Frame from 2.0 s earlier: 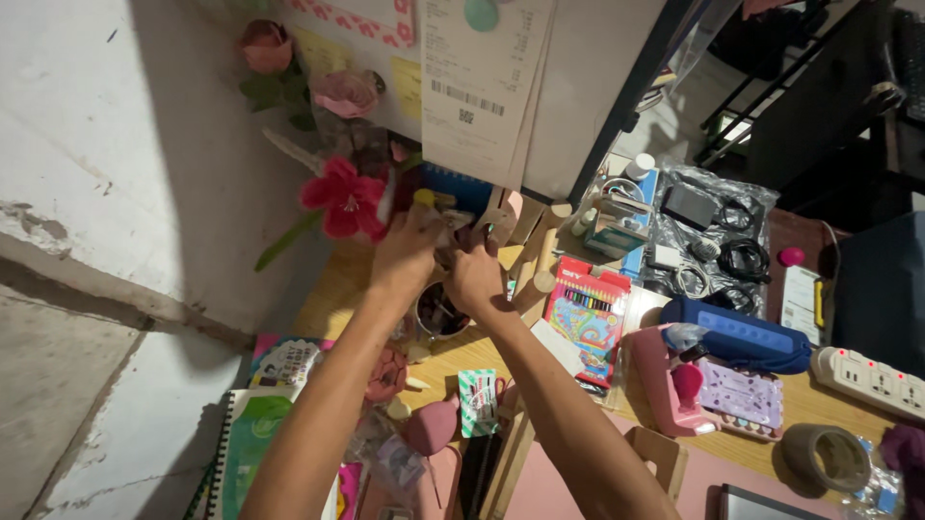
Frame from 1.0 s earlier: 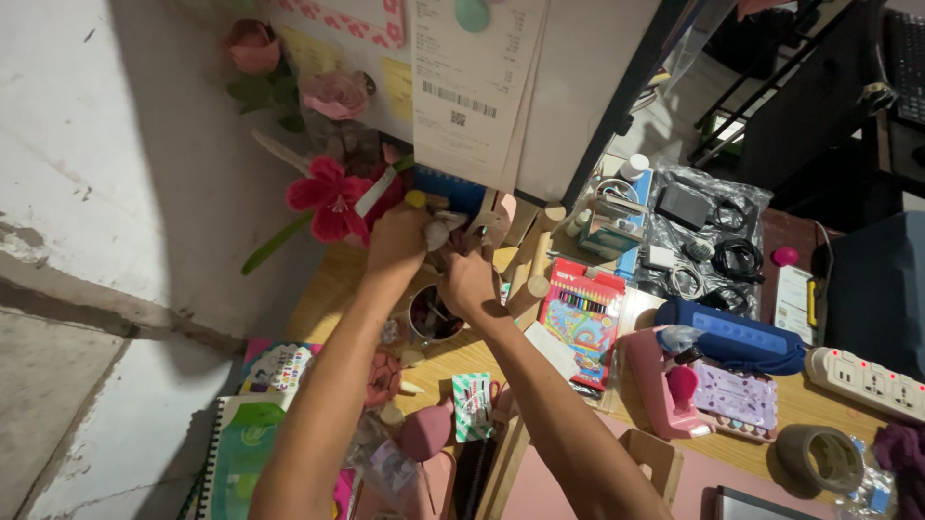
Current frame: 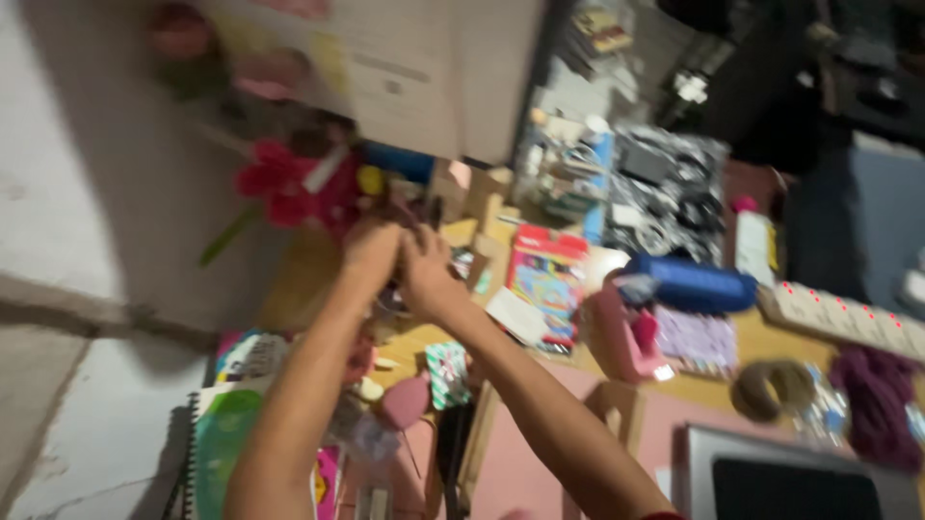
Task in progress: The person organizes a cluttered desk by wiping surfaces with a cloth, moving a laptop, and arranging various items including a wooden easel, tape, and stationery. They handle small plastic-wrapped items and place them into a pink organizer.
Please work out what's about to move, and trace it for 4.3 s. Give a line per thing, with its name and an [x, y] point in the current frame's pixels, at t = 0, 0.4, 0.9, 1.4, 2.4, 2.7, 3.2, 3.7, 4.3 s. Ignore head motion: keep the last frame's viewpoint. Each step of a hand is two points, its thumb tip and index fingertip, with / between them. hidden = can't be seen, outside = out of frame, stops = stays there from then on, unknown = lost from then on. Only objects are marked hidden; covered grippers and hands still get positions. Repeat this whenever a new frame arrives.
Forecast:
pink desk organizer: [624, 332] [624, 332] [624, 332] [624, 332] [611, 326] [595, 325] [603, 324] [600, 317] [631, 321]
blue portable speaker: [682, 285] [682, 285] [682, 285] [682, 285] [682, 285] [682, 285] [691, 283] [713, 290] [713, 290]
left hand: [393, 234]/[393, 228] [398, 265]/[401, 242] outside [743, 493]/[774, 481] [604, 333]/[586, 314] [596, 333]/[578, 324] [607, 327]/[596, 310] [594, 314]/[578, 285] [761, 474]/[753, 442]
right hand: [406, 274]/[403, 225] [483, 379]/[466, 346] [805, 518]/[741, 470] [778, 509]/[769, 473] [625, 377]/[637, 362] [651, 339]/[654, 311] [689, 309]/[679, 257] [703, 346]/[710, 318] [778, 424]/[786, 397]

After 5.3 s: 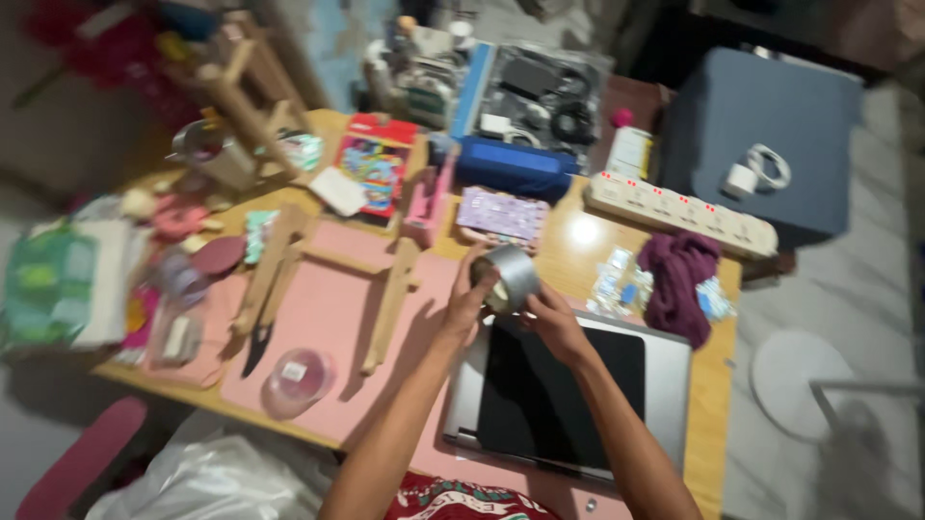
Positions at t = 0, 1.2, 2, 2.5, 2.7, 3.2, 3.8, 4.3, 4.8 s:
roll of grey duct tape: [504, 279] [326, 275] [226, 100] [229, 95] [243, 97] [241, 96] [241, 96] [256, 95] [144, 157]
left hand: [495, 270]/[487, 246] [318, 291]/[298, 249] [218, 104]/[215, 83] [230, 144]/[205, 116] [250, 180]/[229, 155] [338, 250]/[296, 196] [296, 285]/[272, 267] [241, 110]/[212, 74] [125, 170]/[109, 151]
right hand: [532, 296]/[517, 283] [363, 285]/[357, 233] [275, 119]/[294, 83] [275, 136]/[306, 86] [279, 148]/[311, 99] [366, 207]/[348, 198] [357, 224]/[358, 204] [304, 87]/[308, 74] [150, 150]/[172, 141]

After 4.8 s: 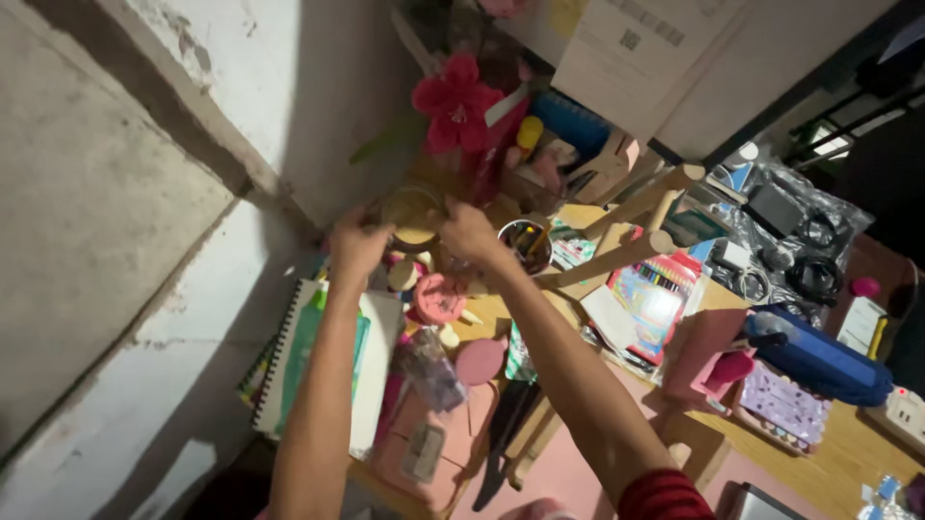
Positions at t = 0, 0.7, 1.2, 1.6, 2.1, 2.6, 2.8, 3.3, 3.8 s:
left hand: [390, 224]/[377, 196] [300, 307]/[285, 280] [323, 386]/[244, 381] [291, 356]/[232, 349] [239, 446]/[244, 410] [407, 498]/[405, 478] outside outside outside
right hand: [429, 214]/[441, 202] [412, 342]/[395, 285] [397, 361]/[371, 288] [413, 368]/[416, 313] [528, 420]/[530, 396] [496, 492]/[488, 475] [618, 509]/[597, 453] outside outside

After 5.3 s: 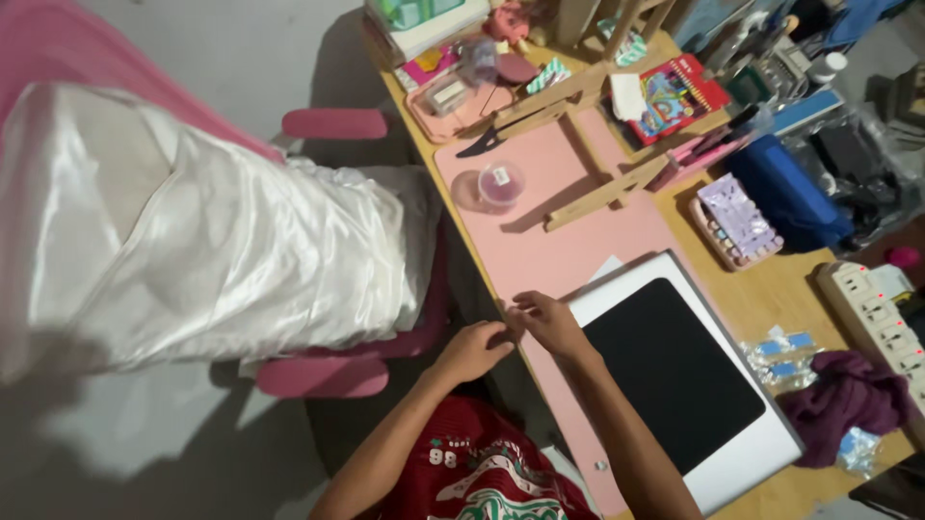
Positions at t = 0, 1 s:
left hand: [510, 347]/[505, 327] [471, 199]/[480, 198]
right hand: [513, 314]/[518, 300] [510, 184]/[522, 144]

